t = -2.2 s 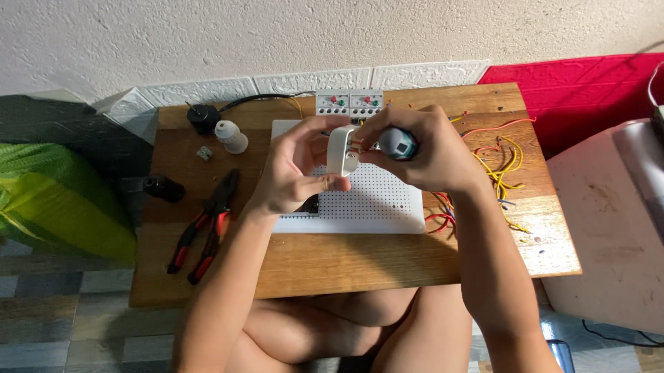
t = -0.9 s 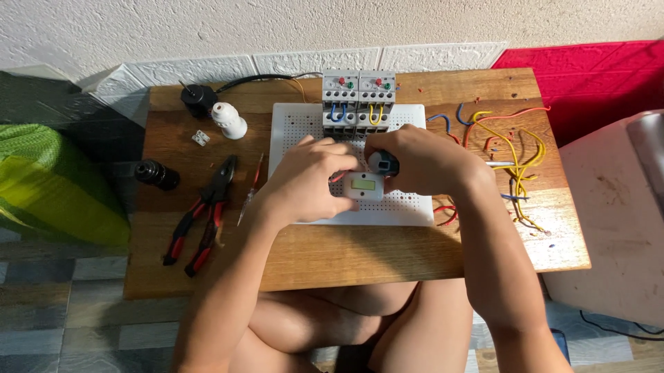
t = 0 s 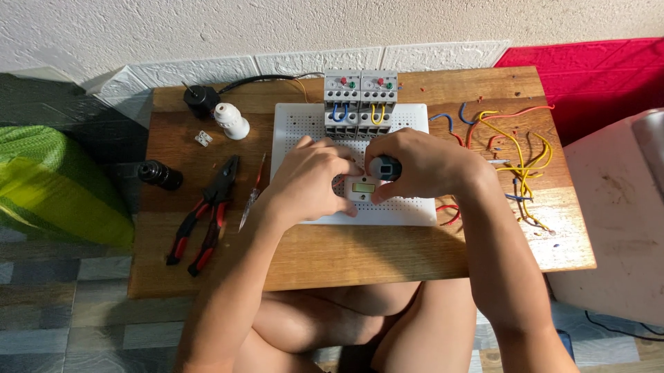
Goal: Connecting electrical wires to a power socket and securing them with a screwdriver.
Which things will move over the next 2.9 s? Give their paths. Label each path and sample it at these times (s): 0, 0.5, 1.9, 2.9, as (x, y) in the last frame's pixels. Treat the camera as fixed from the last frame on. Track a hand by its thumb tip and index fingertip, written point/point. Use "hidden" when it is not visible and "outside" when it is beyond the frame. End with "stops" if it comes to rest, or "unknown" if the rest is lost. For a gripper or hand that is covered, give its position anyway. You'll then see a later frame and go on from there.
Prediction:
screwdriver with green and black handle: (384, 168) (387, 165) (572, 82) (383, 121)
left hand: (359, 215)/(355, 181) (363, 201)/(354, 182) (358, 207)/(357, 184) (357, 199)/(346, 189)
right hand: (379, 201)/(376, 178) (376, 195)/(381, 175) outside/(625, 26) (364, 50)/(362, 62)

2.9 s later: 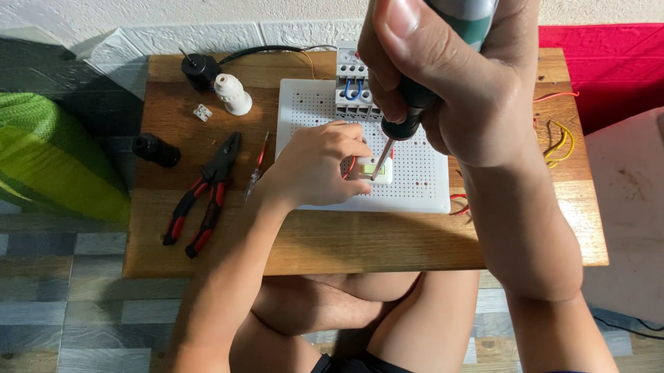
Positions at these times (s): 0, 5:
screwdriver with green and black handle: (410, 104) (416, 128)
right hand: (396, 13)/(389, 30) (563, 166)/(591, 88)

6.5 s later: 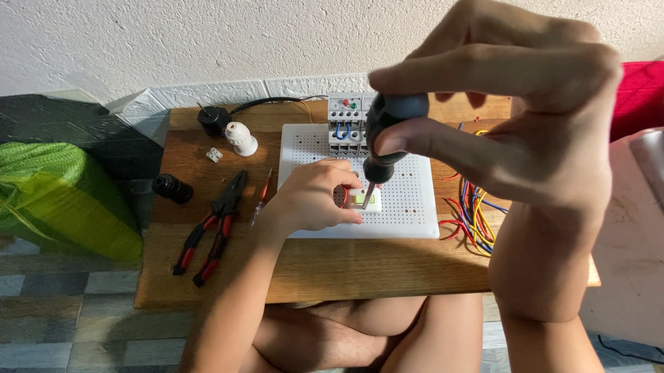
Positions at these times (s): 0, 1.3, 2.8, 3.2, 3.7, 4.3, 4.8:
screwdriver with green and black handle: (385, 151) (375, 140) (375, 145) (377, 148) (379, 153) (372, 154) (380, 161)
right hand: (377, 153)/(387, 85) (343, 156)/(351, 61) (380, 135)/(351, 55) (355, 143)/(350, 51) (363, 144)/(360, 70) (386, 137)/(343, 80) (395, 157)/(360, 83)

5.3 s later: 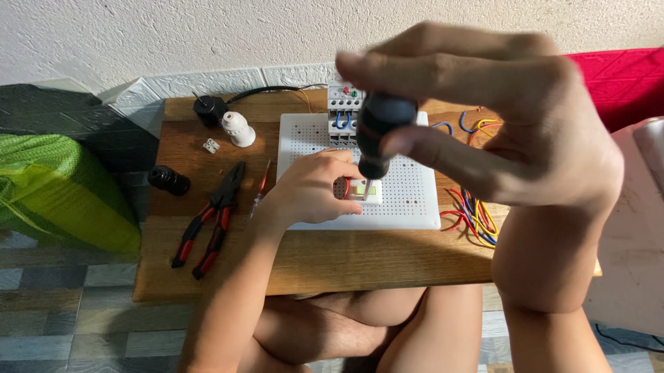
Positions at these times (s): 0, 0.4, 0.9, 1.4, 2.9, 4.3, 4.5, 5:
screwdriver with green and black handle: (378, 149) (379, 140) (391, 145) (394, 139) (384, 128) (398, 97) (399, 94) (396, 116)
right hand: (392, 158)/(355, 73) (353, 167)/(368, 82) (409, 107)/(361, 37) (390, 104)/(372, 35) (368, 128)/(354, 35) (391, 41)/(417, 24) (393, 33)/(418, 20) (355, 96)/(391, 18)

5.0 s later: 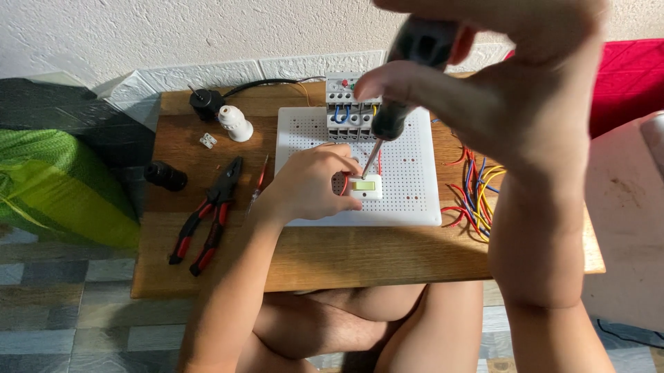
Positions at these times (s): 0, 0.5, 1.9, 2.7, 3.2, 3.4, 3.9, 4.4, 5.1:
screwdriver with green and black handle: (396, 109) (384, 104) (384, 105) (381, 107) (386, 108) (384, 106) (383, 110) (382, 102) (386, 104)
left hand: (356, 207)/(356, 180) (355, 208)/(356, 179) (347, 198)/(345, 195) (358, 208)/(345, 194) (357, 209)/(357, 172) (356, 209)/(357, 182) stops
right hand: (354, 89)/(392, 7) (342, 76)/(374, 22) (378, 69)/(400, 31) (394, 72)/(383, 21) (371, 77)/(405, 30) (395, 61)/(387, 8) (389, 72)/(380, 7) (391, 55)/(391, 5) (389, 69)/(389, 8)

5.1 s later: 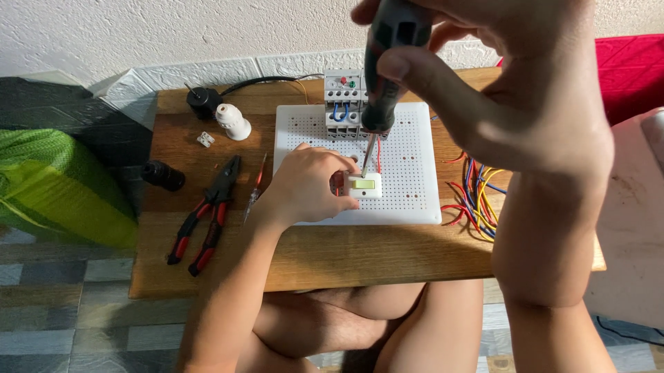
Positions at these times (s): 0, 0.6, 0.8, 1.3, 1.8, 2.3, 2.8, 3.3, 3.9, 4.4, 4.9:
right hand: (384, 66)/(383, 4) (360, 86)/(365, 17) (350, 70)/(360, 17) (347, 59)/(353, 10) (337, 73)/(376, 12) (347, 66)/(379, 7) (332, 73)/(365, 11) (360, 49)/(417, 14) (370, 56)/(405, 11) (359, 60)/(398, 15) (361, 44)/(383, 20)

